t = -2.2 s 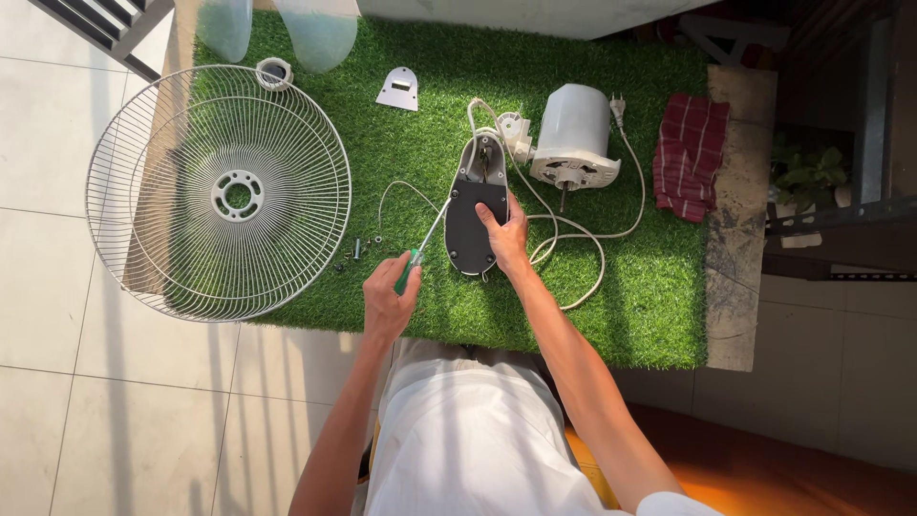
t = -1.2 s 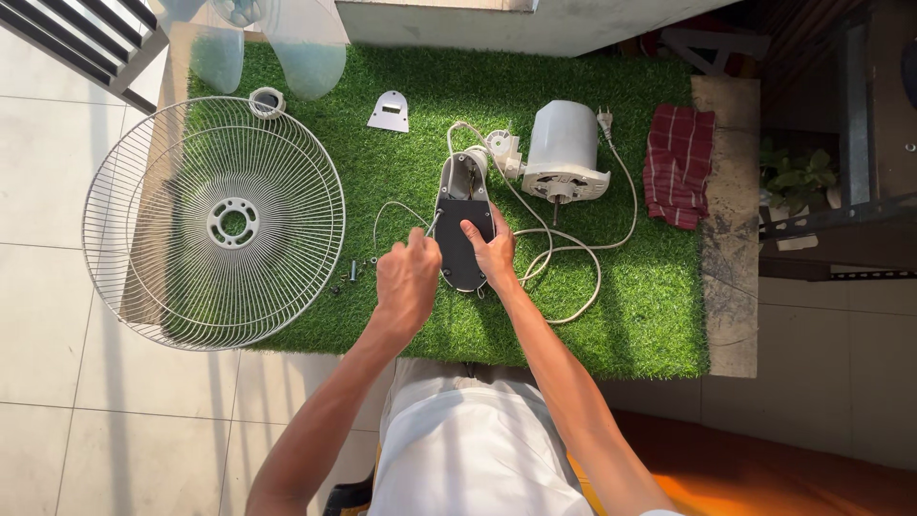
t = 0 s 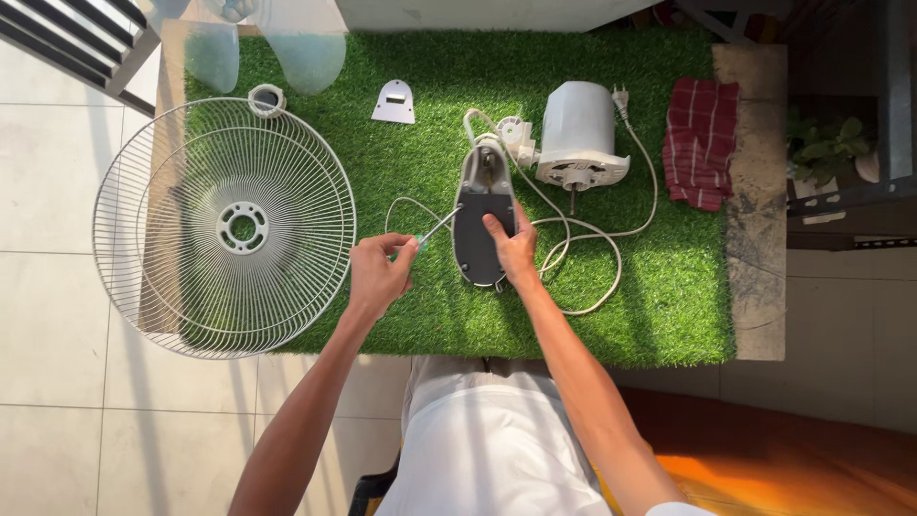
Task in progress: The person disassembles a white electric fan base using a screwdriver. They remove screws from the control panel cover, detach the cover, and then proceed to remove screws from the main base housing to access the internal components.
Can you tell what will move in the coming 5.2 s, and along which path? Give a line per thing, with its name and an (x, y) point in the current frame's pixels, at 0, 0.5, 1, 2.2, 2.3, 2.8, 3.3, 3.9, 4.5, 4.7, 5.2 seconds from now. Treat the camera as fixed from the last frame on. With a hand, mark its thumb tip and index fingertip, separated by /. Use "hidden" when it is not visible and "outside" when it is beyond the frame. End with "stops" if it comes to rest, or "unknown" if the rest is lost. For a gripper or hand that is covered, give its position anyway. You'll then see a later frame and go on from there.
green-handled screwdriver: (420, 241) (442, 240) (428, 238) (445, 244) (448, 248) (454, 250) (441, 236) (438, 240) (446, 247) stops
left hand: (416, 244)/(415, 239) (440, 272)/(442, 244) (428, 251)/(421, 247) (451, 259)/(433, 259) (458, 261)/(442, 257) (438, 290)/(458, 264) (456, 253)/(431, 245) (442, 271)/(436, 260) (463, 251)/(454, 238) (464, 258)/(455, 239) (455, 259)/(438, 239)

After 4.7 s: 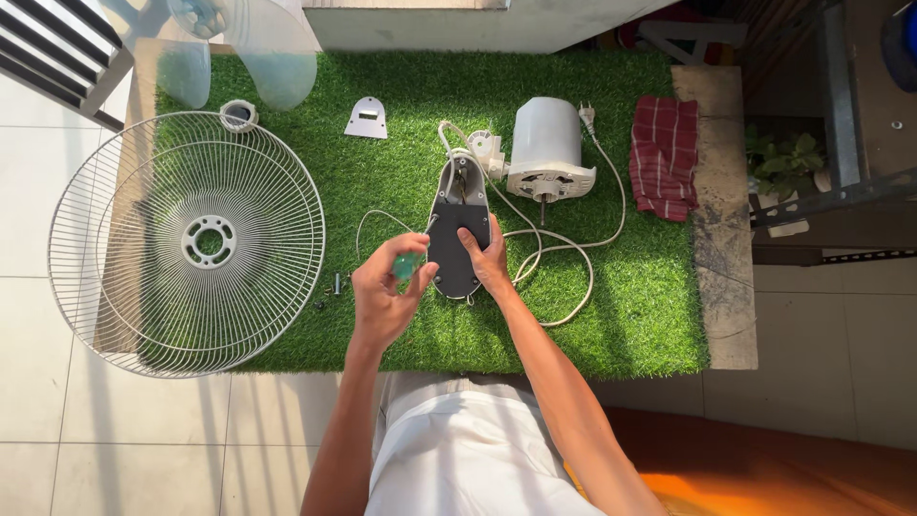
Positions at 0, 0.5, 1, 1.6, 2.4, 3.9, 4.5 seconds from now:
green-handled screwdriver: (411, 255) (415, 256) (416, 260) (408, 241) (428, 242) (430, 249) (460, 239)
left hand: (434, 265)/(424, 246) (426, 267)/(408, 248) (416, 287)/(417, 255) (419, 265)/(411, 245) (447, 257)/(426, 238) (420, 276)/(434, 248) (478, 250)/(460, 234)

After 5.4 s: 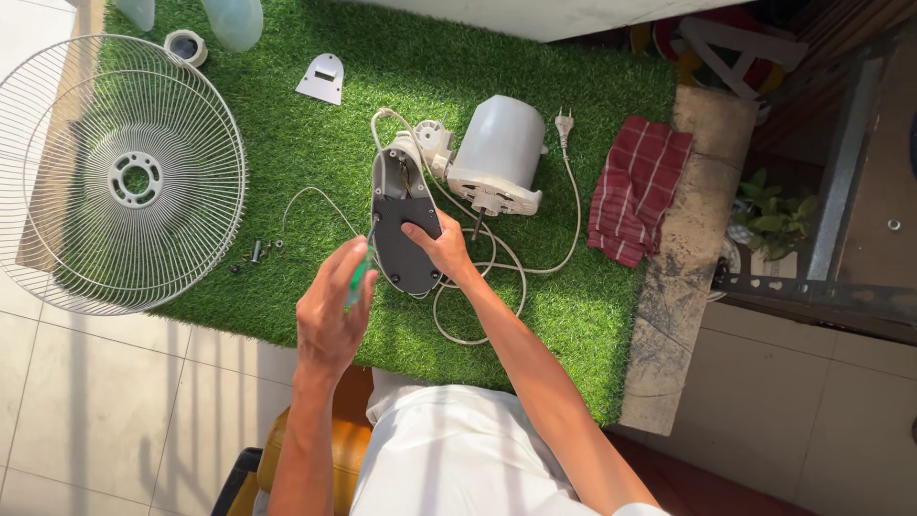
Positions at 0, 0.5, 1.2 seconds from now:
green-handled screwdriver: (364, 258) (359, 258) (348, 272)
left hand: (376, 274)/(362, 252) (360, 287)/(345, 271) (363, 294)/(343, 282)

